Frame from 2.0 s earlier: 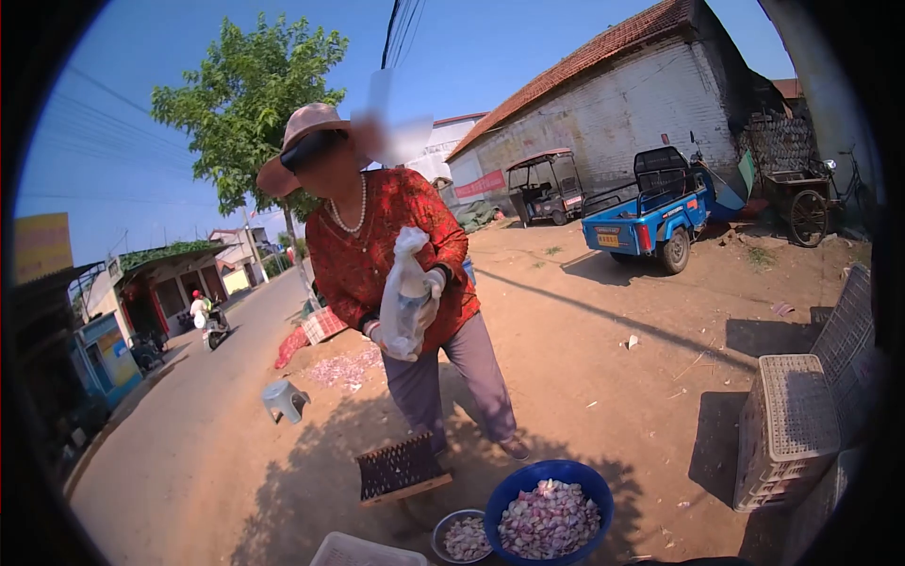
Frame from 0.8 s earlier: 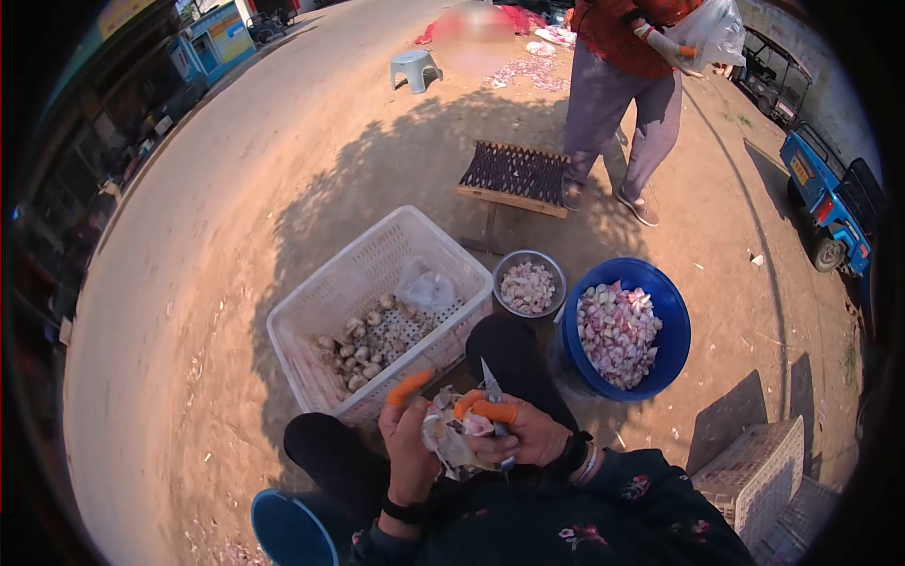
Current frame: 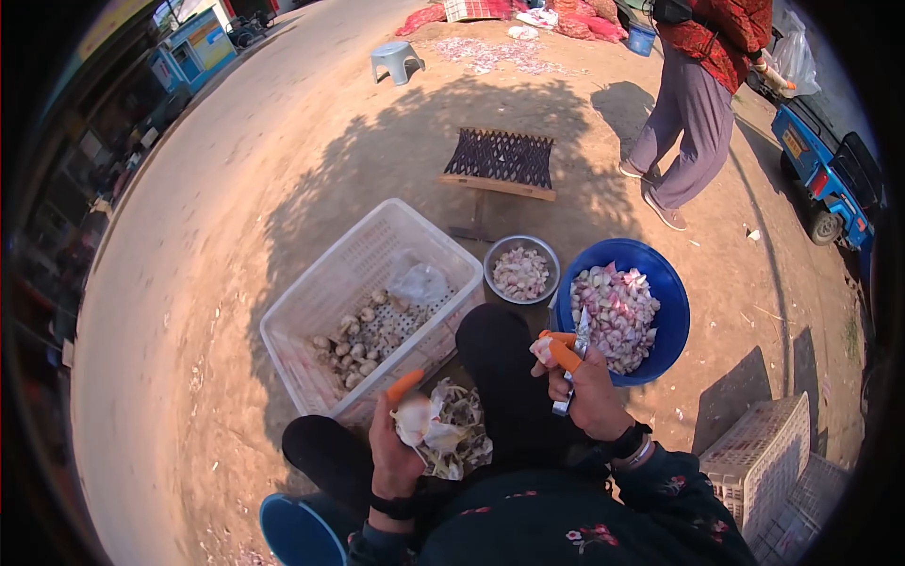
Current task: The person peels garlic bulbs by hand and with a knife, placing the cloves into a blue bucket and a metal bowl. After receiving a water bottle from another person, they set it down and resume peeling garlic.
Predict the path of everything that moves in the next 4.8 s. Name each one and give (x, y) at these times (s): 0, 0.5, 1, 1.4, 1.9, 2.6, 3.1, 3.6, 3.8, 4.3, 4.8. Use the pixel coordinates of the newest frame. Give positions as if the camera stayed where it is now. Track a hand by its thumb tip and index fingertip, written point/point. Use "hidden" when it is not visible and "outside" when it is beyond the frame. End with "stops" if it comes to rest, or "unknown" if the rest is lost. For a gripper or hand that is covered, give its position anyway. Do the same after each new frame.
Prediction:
small paring knife: (574, 361) (571, 373) (502, 391) (523, 396) (563, 371) hidden hidden hidden hidden hidden hidden
garlic bulb: (414, 420) (447, 425) (450, 427) (452, 434) (465, 439) (464, 422) (449, 420) (411, 425) (414, 438) (446, 428) (444, 425)
left hand: (377, 389)/(418, 374) (456, 412)/(450, 377) (472, 421)/(457, 396) (474, 429)/(463, 404) (432, 401)/(462, 386) (439, 386)/(463, 370) (421, 397)/(447, 391) (365, 391)/(405, 394) (375, 396)/(416, 400) (421, 389)/(449, 383) (423, 404)/(436, 388)
right hand: (550, 355)/(544, 343) (552, 365)/(536, 361) (474, 402)/(460, 396) (477, 417)/(465, 400) (540, 370)/(529, 350) (473, 434)/(463, 410) (461, 445)/(457, 428) (473, 450)/(478, 437) (472, 432)/(481, 420) (449, 432)/(439, 398) (454, 427)/(452, 407)

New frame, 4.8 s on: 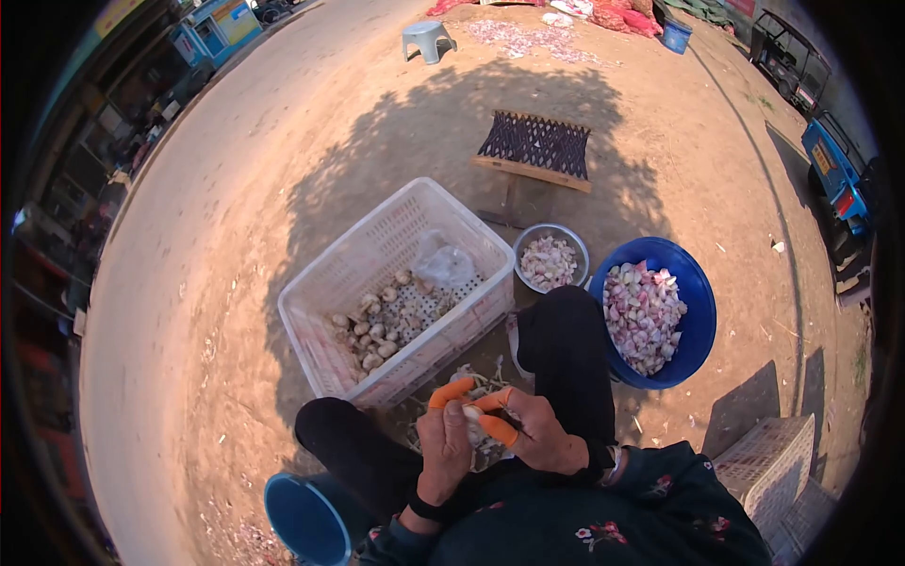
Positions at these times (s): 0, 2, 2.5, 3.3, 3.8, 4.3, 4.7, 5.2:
garlic bulb: (472, 422) hidden hidden (494, 413) (512, 422) (503, 441) (509, 453) (506, 430)

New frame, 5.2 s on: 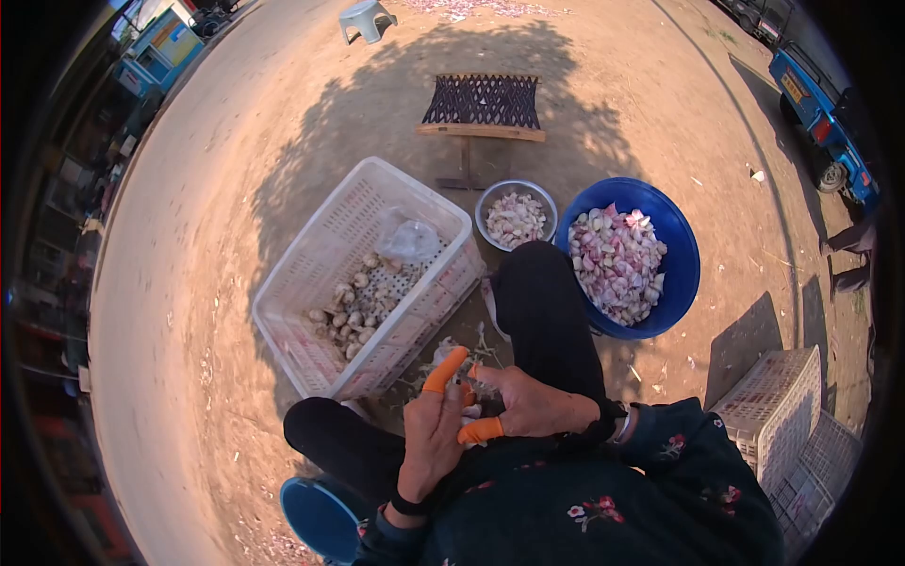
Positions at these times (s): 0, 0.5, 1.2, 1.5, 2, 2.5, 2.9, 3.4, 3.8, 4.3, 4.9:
small paring knife: hidden hidden (511, 332) (559, 193) (528, 243) (510, 287) (494, 325) (473, 372) (489, 350) (495, 351) (501, 355)
garlic bulb: (468, 410) (472, 435) (411, 400) (378, 395) (384, 361) (425, 390) (427, 410) (448, 402) (453, 389) (453, 376) (469, 385)
left hand: (454, 385)/(461, 359) (447, 393)/(459, 369) (400, 376)/(401, 348) (388, 388)/(383, 374) (361, 350)/(364, 331) (408, 376)/(400, 347) (411, 398)/(411, 360) (421, 394)/(424, 366) (416, 379)/(420, 351) (412, 386)/(412, 376) (474, 389)/(460, 352)
right hand: (467, 438)/(470, 401) (467, 422)/(469, 407) (494, 336)/(483, 350) (537, 180)/(529, 185) (505, 252)/(497, 255) (430, 409)/(424, 373) (437, 423)/(443, 397) (450, 385)/(444, 384) (462, 373)/(447, 373) (470, 359)/(444, 362) (471, 373)/(464, 368)

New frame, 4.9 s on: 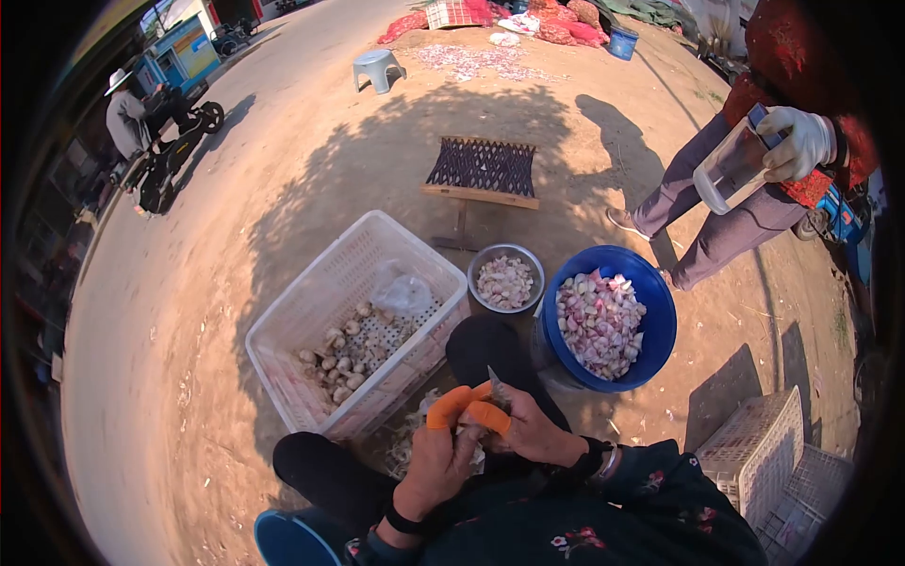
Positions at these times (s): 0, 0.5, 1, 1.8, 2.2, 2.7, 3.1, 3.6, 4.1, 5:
small paring knife: (501, 396) (566, 369) (646, 345) hidden hidden hidden hidden hidden hidden hidden
garlic bulb: (471, 422) (540, 374) hidden hidden hidden hidden hidden hidden hidden hidden
clear water bottle with blue and silver lid: (738, 161) (738, 161) (738, 161) (659, 214) (653, 250) (703, 385) (698, 429) (704, 450) (736, 495) (771, 551)
left hand: (475, 426)/(463, 394) (449, 390)/(457, 370) (451, 393)/(463, 386) (482, 300)/(491, 295) (592, 225)/(599, 222) (613, 350)/(613, 330) (619, 390)/(620, 374) (642, 415)/(642, 390) (657, 410)/(659, 403) (621, 378)/(622, 371)
right hand: (474, 411)/(467, 408) (554, 354)/(530, 362) (620, 343)/(618, 334) (619, 280)/(664, 229) (597, 317)/(625, 269) (625, 431)/(666, 359) (639, 466)/(672, 400) (651, 468)/(678, 408) (680, 488)/(709, 451) unknown

